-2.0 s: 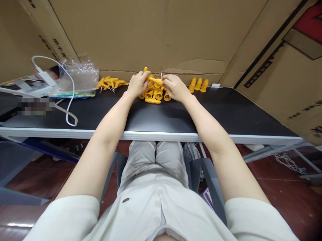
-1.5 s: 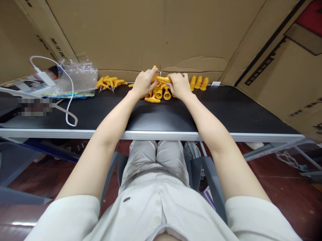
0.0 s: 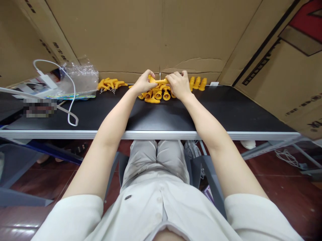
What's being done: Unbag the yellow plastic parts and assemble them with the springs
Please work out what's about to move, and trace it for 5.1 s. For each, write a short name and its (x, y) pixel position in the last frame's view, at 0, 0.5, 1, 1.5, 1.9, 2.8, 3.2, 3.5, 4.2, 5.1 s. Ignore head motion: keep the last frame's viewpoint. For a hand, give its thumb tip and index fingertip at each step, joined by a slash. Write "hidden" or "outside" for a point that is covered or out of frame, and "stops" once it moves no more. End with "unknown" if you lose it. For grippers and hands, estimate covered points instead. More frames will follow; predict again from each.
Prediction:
yellow T-handle corkscrew: (153, 80) (155, 79) (153, 81) (155, 80) (154, 78) (153, 80) (137, 75) (122, 80) (109, 74) (110, 82)
yellow plastic corkscrew sleeve: (165, 81) (165, 81) (165, 81) (165, 83) (165, 81) (184, 74) (199, 89) (198, 88) (196, 85) hidden
yellow plastic corkscrew sleeve: (173, 94) (173, 94) (173, 94) (173, 94) (173, 94) (173, 94) (173, 94) (173, 94) (173, 94) (171, 88)
left hand: (158, 84)/(156, 77) (157, 83)/(158, 76) (159, 82)/(157, 77) (158, 83)/(158, 75) (159, 81)/(157, 72) (149, 83)/(150, 79) (134, 81)/(134, 77) (122, 86)/(122, 79) (126, 78)/(117, 79) (129, 80)/(117, 82)
right hand: (166, 80)/(163, 80) (167, 83)/(165, 81) (165, 83)/(161, 76) (167, 86)/(164, 82) (168, 83)/(164, 81) (182, 77)/(181, 72) (196, 91)/(199, 87) (197, 91)/(196, 90) (184, 86)/(189, 82) (167, 91)/(168, 81)

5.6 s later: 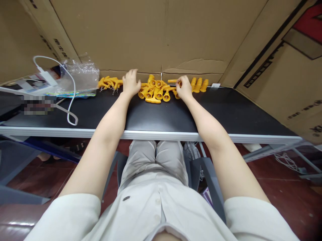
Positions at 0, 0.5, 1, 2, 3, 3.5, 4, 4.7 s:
yellow T-handle corkscrew: (174, 82) (152, 78) (153, 80) (156, 82) (157, 83) (158, 85) (157, 86) (154, 80)
yellow plastic corkscrew sleeve: (180, 84) (159, 83) (166, 81) (166, 82) (167, 83) (169, 83) (167, 85) (182, 78)
left hand: (142, 84)/(141, 69) (153, 84)/(157, 77) (152, 85)/(155, 76) (156, 88)/(156, 81) (155, 88)/(157, 81) (157, 90)/(158, 86) (156, 91)/(156, 87) (149, 86)/(150, 81)
right hand: (176, 83)/(173, 82) (156, 86)/(151, 85) (167, 84)/(165, 81) (170, 83)/(166, 81) (168, 86)/(165, 82) (171, 82)/(167, 78) (169, 88)/(165, 84) (178, 78)/(180, 76)

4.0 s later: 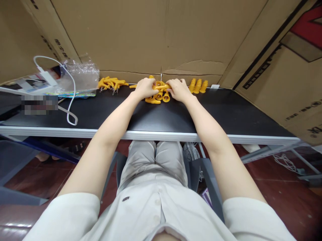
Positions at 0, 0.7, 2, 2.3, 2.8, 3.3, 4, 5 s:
yellow T-handle corkscrew: (157, 87) (154, 80) (106, 77) (108, 78) (111, 80) stops
yellow plastic corkscrew sleeve: (167, 86) (182, 79) (205, 88) (202, 92) hidden hidden hidden hidden
yellow T-handle corkscrew: hidden (172, 89) (172, 89) (172, 89) (171, 90) (172, 91) (169, 74) (154, 82)
yellow plastic corkscrew sleeve: hidden (177, 95) (177, 95) (177, 95) (176, 94) (179, 93) (180, 80) (167, 84)
left hand: (155, 92)/(156, 88) (149, 87)/(150, 82) (118, 86)/(114, 80) (120, 86)/(117, 83) (125, 87)/(119, 86) (123, 92)/(118, 84) (139, 80)/(138, 67) (152, 86)/(155, 75)
right hand: (168, 89)/(165, 85) (178, 79)/(179, 77) (206, 92)/(205, 91) (201, 93)/(203, 91) (173, 89)/(176, 90) (178, 94)/(180, 93) (179, 82)/(179, 78) (166, 87)/(164, 81)

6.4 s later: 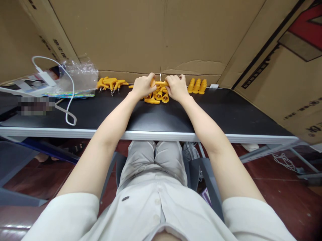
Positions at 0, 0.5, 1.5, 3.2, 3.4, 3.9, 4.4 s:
yellow T-handle corkscrew: (155, 83) (155, 83) (156, 84) (113, 74) (108, 76) (110, 79) (111, 80)
yellow plastic corkscrew sleeve: (166, 83) (166, 84) (167, 82) (190, 90) stops
yellow T-handle corkscrew: hidden hidden hidden (168, 91) (168, 91) (165, 91) (163, 87)
yellow plastic corkscrew sleeve: (165, 98) (165, 98) (165, 98) (165, 98) (165, 98) (164, 98) (172, 91)
left hand: (153, 87)/(154, 78) (153, 87)/(153, 79) (155, 89)/(155, 81) (129, 79)/(120, 70) (125, 84)/(116, 73) (126, 91)/(116, 80) (137, 86)/(129, 79)
right hand: (167, 86)/(163, 81) (166, 87)/(164, 82) (170, 81)/(165, 78) (189, 89)/(195, 80) (190, 89)/(195, 81) (162, 99)/(163, 97) (174, 94)/(173, 89)

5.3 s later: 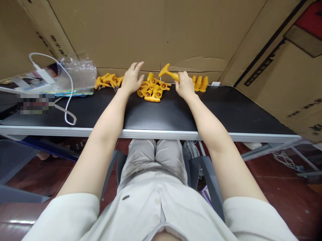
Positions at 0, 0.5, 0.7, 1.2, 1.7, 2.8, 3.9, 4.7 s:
yellow T-handle corkscrew: (166, 71) (151, 77) (152, 80) (153, 80) (154, 83) (120, 74) (122, 79) (122, 79)
yellow plastic corkscrew sleeve: (176, 77) (165, 79) (165, 81) (164, 82) (164, 84) (199, 87) stops
yellow plastic corkscrew sleeve: (163, 86) (163, 86) (163, 86) (163, 86) (163, 86) (163, 86) (167, 88) (176, 82)
left hand: (147, 79)/(145, 66) (149, 82)/(153, 73) (149, 85)/(152, 75) (150, 85)/(153, 75) (151, 88)/(153, 81) (131, 80)/(122, 71) (132, 77)/(122, 84) (134, 79)/(126, 83)
right hand: (177, 82)/(175, 75) (165, 82)/(162, 78) (164, 83)/(164, 79) (163, 84)/(162, 81) (165, 87)/(163, 84) (198, 88)/(200, 84) (167, 93)/(165, 87) (174, 84)/(175, 79)

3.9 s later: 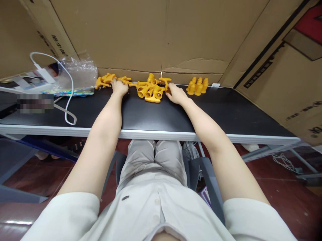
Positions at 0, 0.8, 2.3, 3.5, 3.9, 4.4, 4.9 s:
yellow T-handle corkscrew: (165, 80) (168, 79) (155, 82) (157, 84) (157, 85) (157, 87) (156, 79)
yellow plastic corkscrew sleeve: (168, 88) (176, 83) (166, 81) (165, 84) (165, 84) (164, 83) (180, 79)
left hand: (132, 78)/(122, 84) (135, 80)/(126, 84) (154, 88)/(155, 84) (158, 89)/(155, 88) (153, 89)/(153, 87) (156, 93)/(154, 92) (156, 85)/(153, 85)
right hand: (167, 94)/(165, 88) (174, 85)/(175, 80) (170, 81)/(164, 80) (168, 83)/(162, 81) (166, 84)/(161, 85) (166, 80)/(159, 82) (175, 81)/(177, 78)

